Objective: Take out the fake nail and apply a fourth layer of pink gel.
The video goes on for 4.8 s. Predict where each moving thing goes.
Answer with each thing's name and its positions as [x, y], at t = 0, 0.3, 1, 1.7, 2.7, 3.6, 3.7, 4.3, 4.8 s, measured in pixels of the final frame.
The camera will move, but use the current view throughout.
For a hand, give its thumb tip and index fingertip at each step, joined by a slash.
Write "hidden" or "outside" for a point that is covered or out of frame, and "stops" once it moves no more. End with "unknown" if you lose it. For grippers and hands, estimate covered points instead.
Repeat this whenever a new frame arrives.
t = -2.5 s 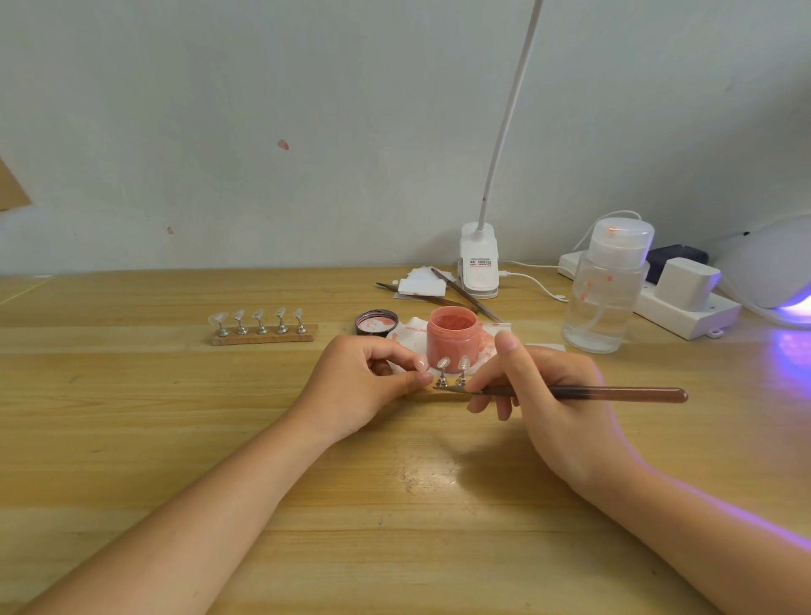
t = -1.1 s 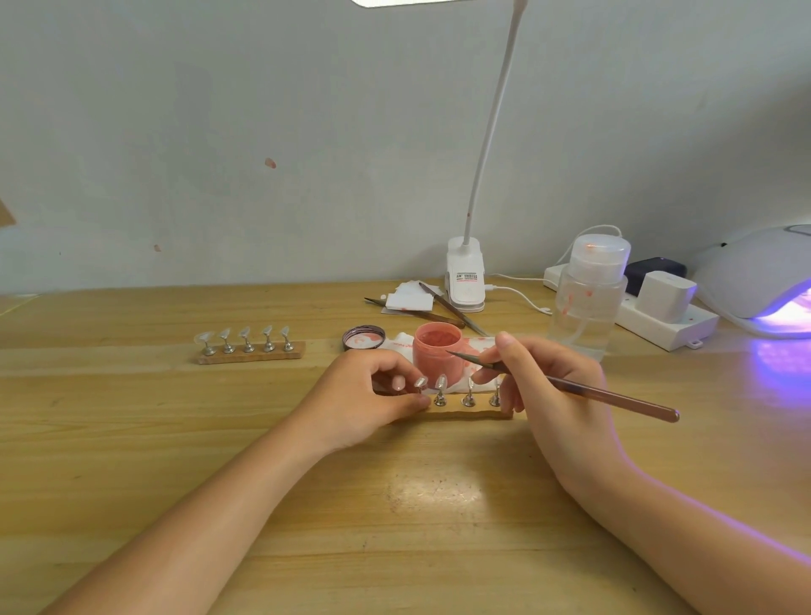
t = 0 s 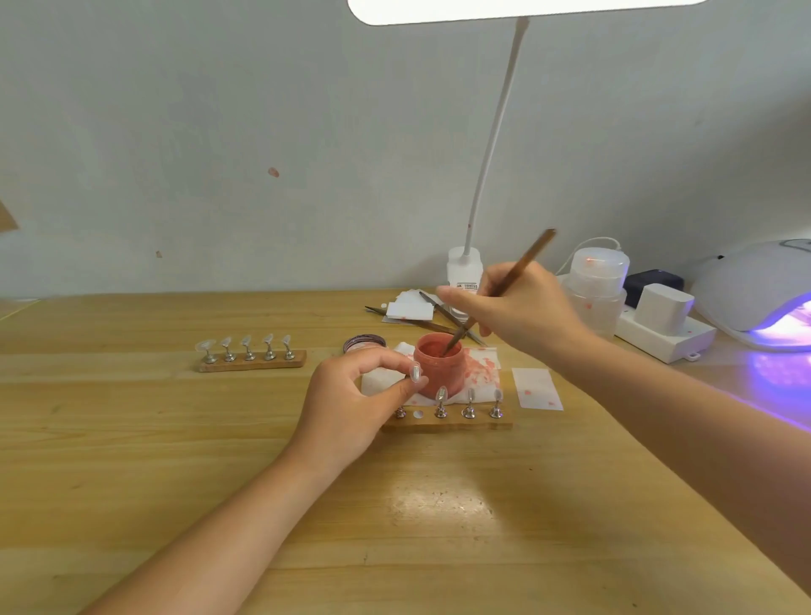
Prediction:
brown-handled nail brush: [502, 288] [468, 299] [517, 285] [548, 413] [544, 434] [502, 415] [501, 416] [542, 420] [549, 432]
fake nail on metal stand: [416, 374] [418, 370] [418, 367] [419, 369] [421, 376] [385, 352] [387, 355] [401, 355] [422, 373]
left hand: [423, 376]/[423, 376] [426, 377]/[423, 375] [422, 378]/[425, 370] [421, 380]/[425, 372] [427, 377]/[429, 369] [391, 353]/[390, 349] [394, 356]/[393, 352] [408, 358]/[410, 357] [427, 376]/[431, 362]
right hand: [436, 282]/[481, 312] [407, 313]/[454, 328] [463, 273]/[504, 302] [476, 349]/[450, 374] [480, 364]/[450, 399] [437, 373]/[428, 402] [431, 364]/[431, 403] [475, 352]/[454, 393] [479, 363]/[451, 399]

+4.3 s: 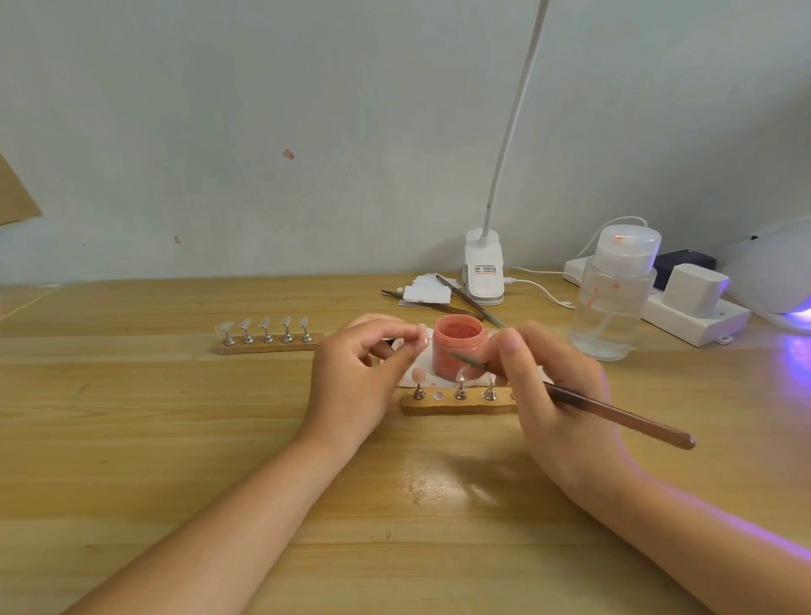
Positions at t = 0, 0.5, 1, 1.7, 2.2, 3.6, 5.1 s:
brown-handled nail brush: [570, 398] [577, 411] [555, 411] [593, 405] [568, 411] [549, 424] [570, 418]
fake nail on metal stand: [421, 335] [443, 353] [440, 353] [443, 352] [436, 355] stops
left hand: [428, 338]/[430, 336] [447, 356]/[452, 342] [443, 361]/[452, 347] [451, 356]/[452, 352] [435, 353]/[433, 354] stops
right hand: [499, 329]/[477, 371] [504, 340]/[473, 379] [491, 344]/[462, 365] [528, 330]/[487, 382] [507, 343]/[469, 386] [483, 358]/[462, 376] [512, 345]/[465, 391]

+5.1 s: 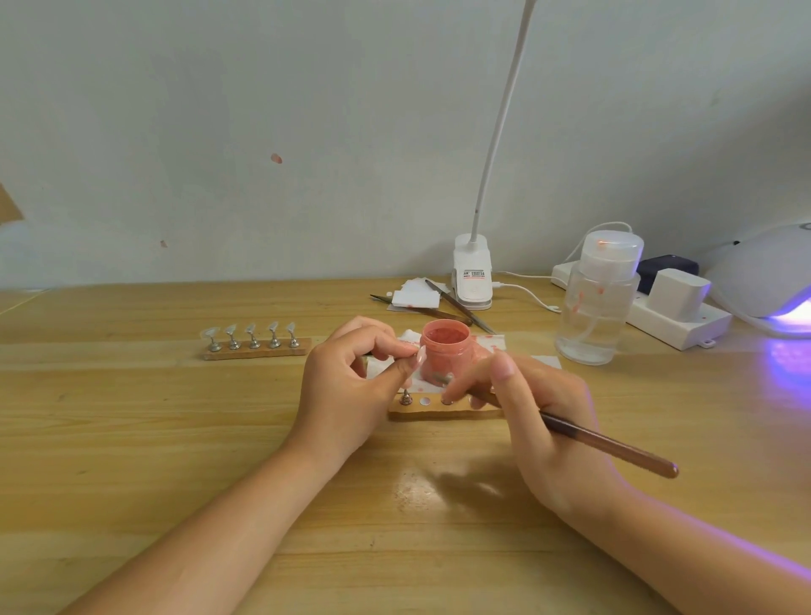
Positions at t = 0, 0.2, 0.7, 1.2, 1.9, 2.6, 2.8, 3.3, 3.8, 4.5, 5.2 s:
brown-handled nail brush: [554, 424] [549, 421] [540, 416] [553, 420] [543, 414] [556, 426] [538, 421] [557, 413] [550, 414] [536, 419] [557, 412]
fake nail on metal stand: [419, 355] [419, 354] [420, 348] [420, 349] [423, 351] [425, 357] [424, 353] [413, 336] [429, 351] stops
left hand: [420, 356]/[418, 358] [420, 356]/[417, 357] [425, 352]/[429, 350] [427, 354]/[430, 355] [428, 355]/[430, 359] [427, 358]/[435, 349] [427, 357]/[433, 348] [423, 350]/[422, 335] [427, 355]/[431, 327] [431, 354]/[432, 327] [420, 356]/[427, 344]
right hand: [496, 350]/[450, 396] [487, 351]/[446, 398] [485, 349]/[447, 373] [502, 349]/[454, 398] [495, 346]/[449, 381] [494, 346]/[456, 393] [482, 348]/[447, 376] [514, 339]/[465, 375] [497, 341]/[458, 375] [482, 349]/[447, 376] [498, 343]/[456, 388]

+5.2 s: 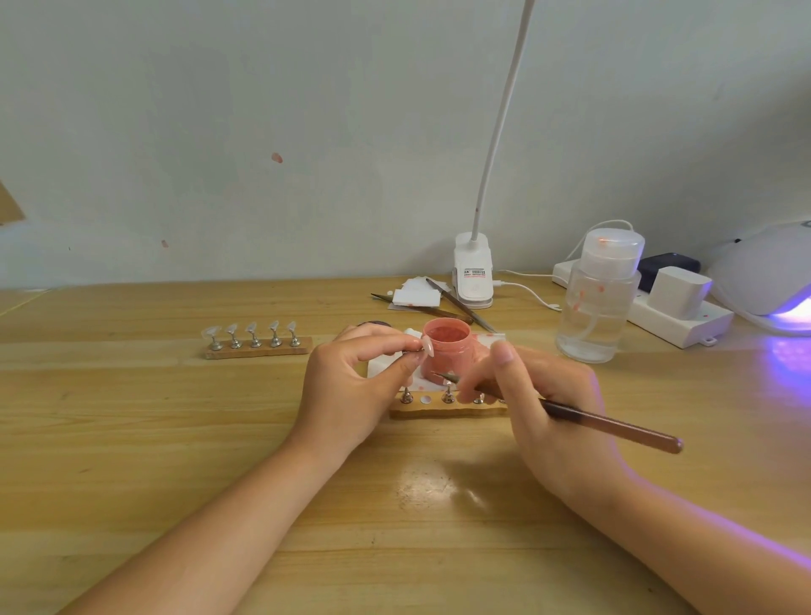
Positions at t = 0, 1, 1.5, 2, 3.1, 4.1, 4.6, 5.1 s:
brown-handled nail brush: [558, 410] [569, 404] [550, 406] [576, 383] [565, 386] [531, 429] [528, 394] [500, 402]
fake nail on metal stand: [426, 346] [424, 344] [419, 343] [432, 366] [425, 383] stops
left hand: [420, 354]/[428, 342] [432, 348]/[433, 343] [427, 345]/[430, 339] [444, 372]/[438, 370] [447, 405]/[428, 361] [430, 403]/[426, 378] [436, 410]/[427, 379] [438, 407]/[427, 369]
right hand: [498, 341]/[457, 386] [512, 333]/[463, 384] [481, 340]/[450, 396] [529, 325]/[482, 363] [509, 327]/[478, 369] [460, 367]/[438, 413] [455, 366]/[463, 373] [448, 397]/[456, 378]

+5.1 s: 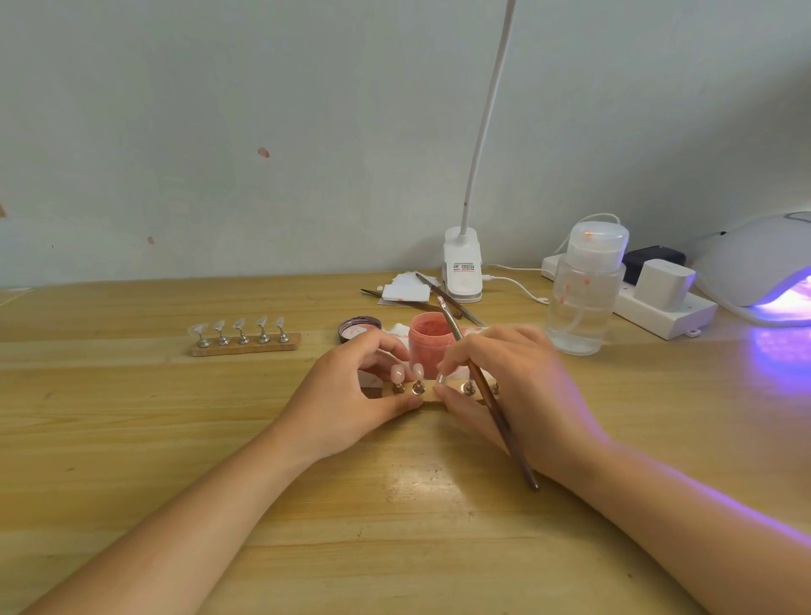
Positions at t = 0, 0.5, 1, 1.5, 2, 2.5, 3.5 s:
brown-handled nail brush: [487, 394] [508, 381] [504, 386] [537, 277] [465, 275] [512, 263] [533, 381]
fake nail on metal stand: [441, 379] [443, 360] [433, 356] [405, 341] [404, 341] [407, 338] [409, 345]
left hand: [425, 401]/[414, 363] [453, 389]/[421, 345] [442, 364]/[435, 362] [404, 349]/[415, 341] stops
right hand: [435, 391]/[442, 372] [434, 368]/[453, 347] [427, 366]/[443, 344] [480, 246]/[463, 280] [410, 287]/[453, 303] [469, 249]/[493, 276] [491, 316]/[448, 360]

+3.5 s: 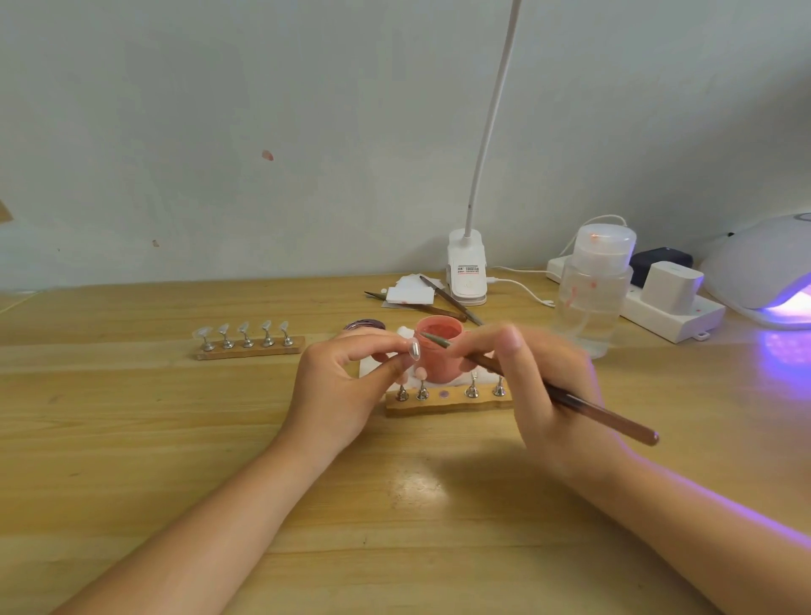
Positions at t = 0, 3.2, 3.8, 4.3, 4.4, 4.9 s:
brown-handled nail brush: [541, 387] [542, 406] [544, 401] [544, 400] [538, 393] [553, 400]

